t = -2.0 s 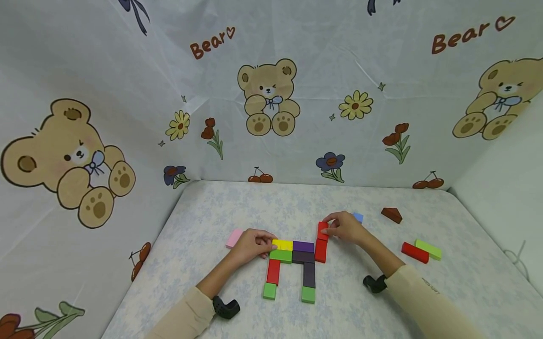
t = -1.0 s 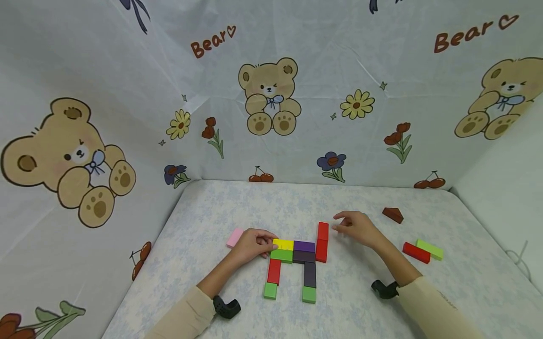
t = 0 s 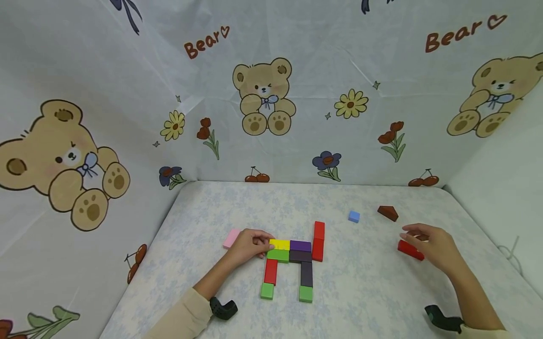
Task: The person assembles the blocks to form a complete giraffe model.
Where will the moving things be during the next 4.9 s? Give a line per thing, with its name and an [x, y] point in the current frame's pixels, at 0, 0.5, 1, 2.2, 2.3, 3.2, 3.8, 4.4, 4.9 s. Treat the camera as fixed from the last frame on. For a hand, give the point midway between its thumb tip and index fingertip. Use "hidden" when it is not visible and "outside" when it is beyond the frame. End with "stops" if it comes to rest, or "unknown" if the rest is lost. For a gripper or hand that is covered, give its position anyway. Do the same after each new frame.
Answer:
red rectangular block: [410, 250] [411, 250] [409, 251] [398, 251] [395, 249] [364, 237] [347, 228] [334, 220] [326, 212]
right hand: [407, 234] [416, 245] [416, 249] [403, 255] [401, 253] [371, 241] [354, 231] [340, 224] [331, 215]

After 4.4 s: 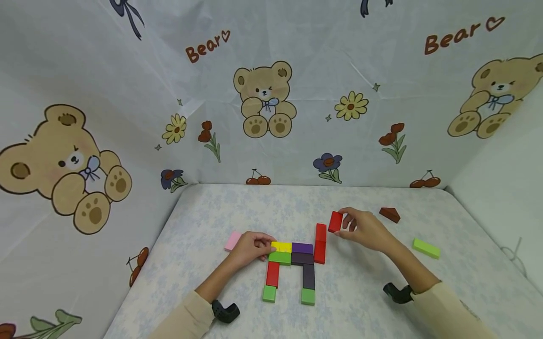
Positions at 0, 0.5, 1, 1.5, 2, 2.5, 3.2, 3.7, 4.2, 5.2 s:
red rectangular block: [335, 222] [327, 214] [327, 213] [327, 213] [323, 215] stops
right hand: [342, 225] [332, 217] [332, 215] [333, 211] [328, 212] [327, 214] [328, 213] [336, 212] [354, 207] [411, 221]

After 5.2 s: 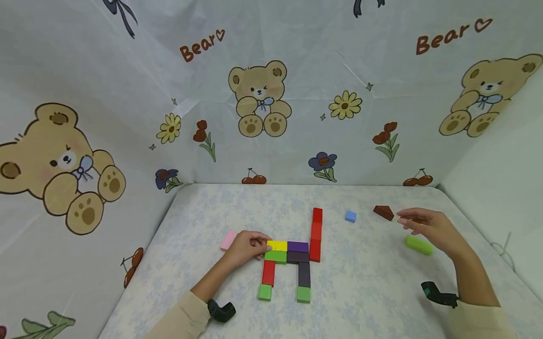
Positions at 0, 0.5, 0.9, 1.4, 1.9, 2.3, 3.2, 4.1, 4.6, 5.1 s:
lime green rectangular block: [419, 245] [419, 245] [419, 245] [414, 248] [412, 247] [412, 246] [397, 229] [365, 221] [346, 216] [332, 203]
right hand: [404, 218] [423, 233] [429, 239] [423, 246] [422, 248] [422, 248] [405, 230] [374, 224] [355, 218] [339, 206]

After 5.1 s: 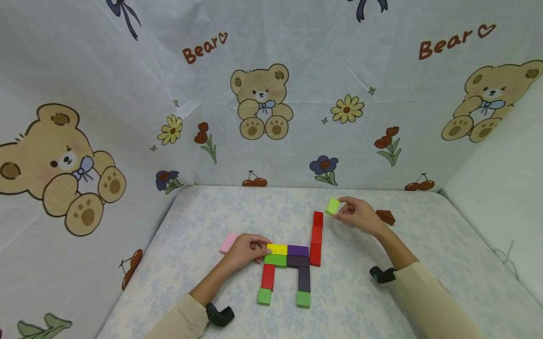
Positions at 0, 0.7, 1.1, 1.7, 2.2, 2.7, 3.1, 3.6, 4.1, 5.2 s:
lime green rectangular block: [333, 207] [324, 200] [323, 204] stops
right hand: [340, 210] [331, 202] [330, 206] [329, 203] [325, 204] [324, 204] [330, 202] [345, 206] [355, 214] [355, 212]

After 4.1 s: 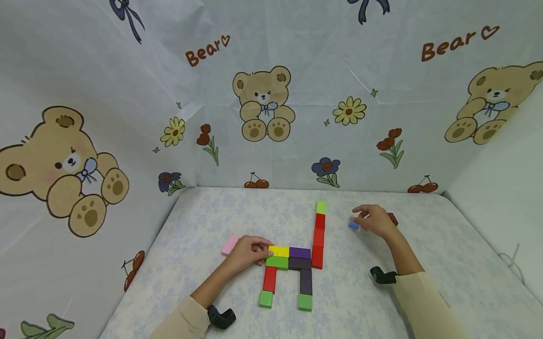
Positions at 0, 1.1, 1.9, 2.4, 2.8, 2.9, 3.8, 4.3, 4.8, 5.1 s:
small blue cube: [354, 223] [350, 214] [334, 194] [327, 197] [326, 197] [326, 197] stops
right hand: [357, 216] [357, 214] [340, 197] [333, 199] [333, 196] [333, 196] [328, 197] [328, 197] [339, 196] [351, 199]

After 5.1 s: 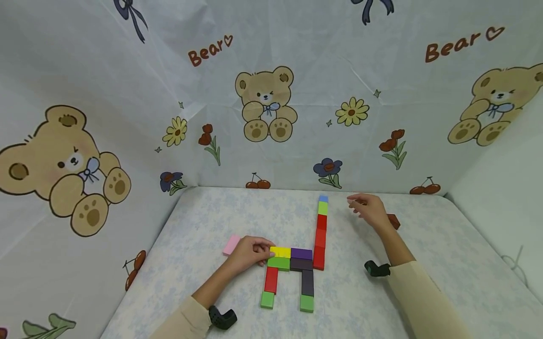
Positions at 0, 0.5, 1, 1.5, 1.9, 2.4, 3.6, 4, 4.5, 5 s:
brown trapezoid block: [394, 220] [394, 220] [394, 220] [394, 220] [389, 222] [389, 221] [384, 221] [378, 221] [358, 217] [346, 205]
right hand: [353, 200] [369, 202] [380, 205] [395, 207] [400, 212] [398, 220] [392, 223] [386, 223] [367, 219] [353, 207]

